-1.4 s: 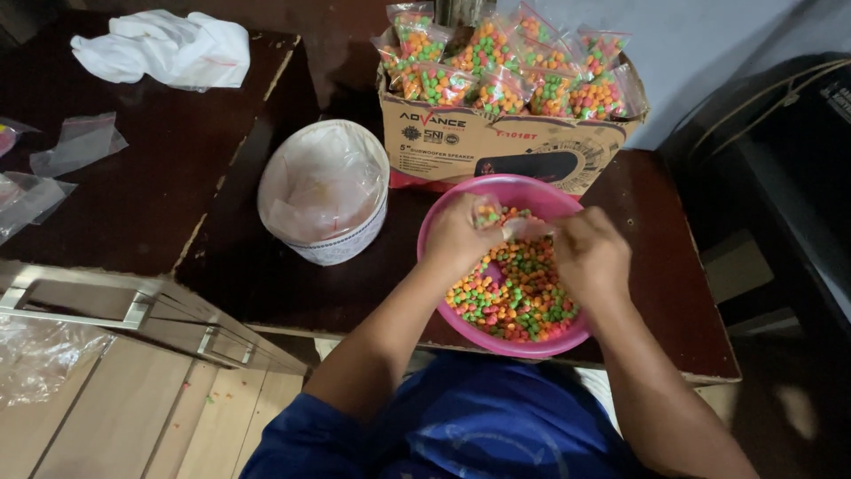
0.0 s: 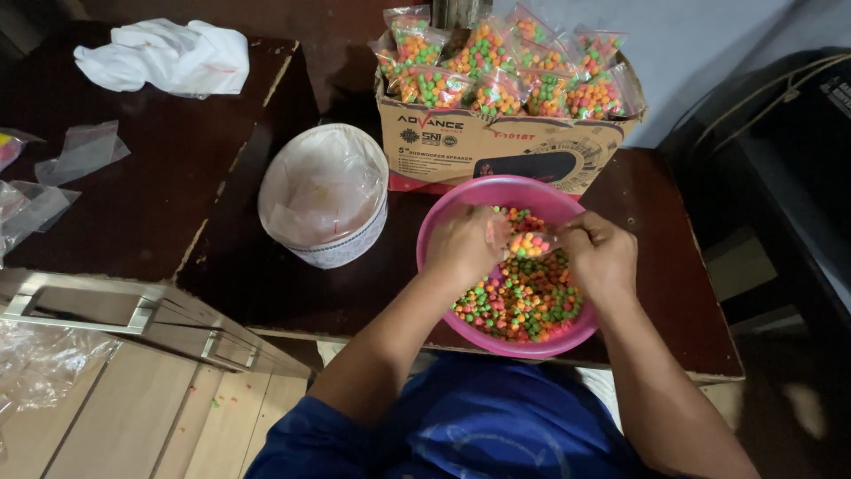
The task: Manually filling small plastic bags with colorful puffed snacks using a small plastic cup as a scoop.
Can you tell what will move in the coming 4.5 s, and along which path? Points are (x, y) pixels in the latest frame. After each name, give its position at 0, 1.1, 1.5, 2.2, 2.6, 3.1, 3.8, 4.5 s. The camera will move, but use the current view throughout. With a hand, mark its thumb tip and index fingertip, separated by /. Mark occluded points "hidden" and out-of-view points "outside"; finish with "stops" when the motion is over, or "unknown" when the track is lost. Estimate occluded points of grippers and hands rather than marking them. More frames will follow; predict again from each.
small clear plastic bag: (495, 234) (465, 200) (462, 201) (479, 211) (492, 229) (507, 245) (506, 244) (513, 247)
small clear plastic scoop cup: (531, 245) (514, 247) (500, 277) (524, 245) (534, 232) (530, 237) hidden hidden
left hand: (506, 258)/(499, 230) (493, 210)/(476, 192) (497, 205)/(477, 192) (509, 241)/(488, 216) (508, 260)/(496, 234) (518, 271)/(504, 236) (519, 270)/(523, 236) (526, 267)/(526, 234)
right hand: (568, 237)/(556, 234) (546, 241)/(538, 233) (516, 286)/(499, 289) (568, 238)/(547, 235) (582, 233)/(566, 228) (548, 242)/(543, 250) (528, 249)/(523, 222) (537, 242)/(537, 240)

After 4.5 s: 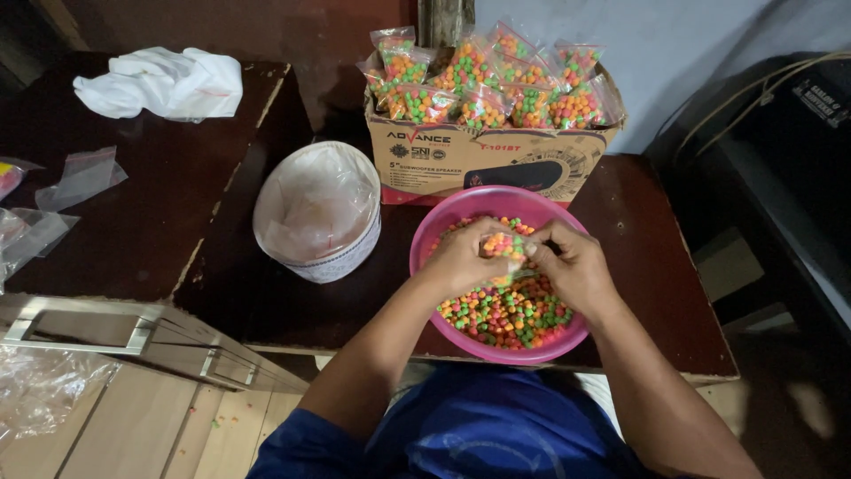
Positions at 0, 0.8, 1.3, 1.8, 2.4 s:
small clear plastic bag: (503, 254) (493, 273) (496, 272) stops
left hand: (516, 273)/(515, 241) (510, 272)/(507, 265) (504, 268)/(500, 261) (509, 271)/(500, 272) (509, 277)/(507, 246)
right hand: (525, 248)/(525, 247) (511, 261)/(509, 259) (515, 261)/(513, 260) (510, 260)/(511, 260) (518, 252)/(519, 252)

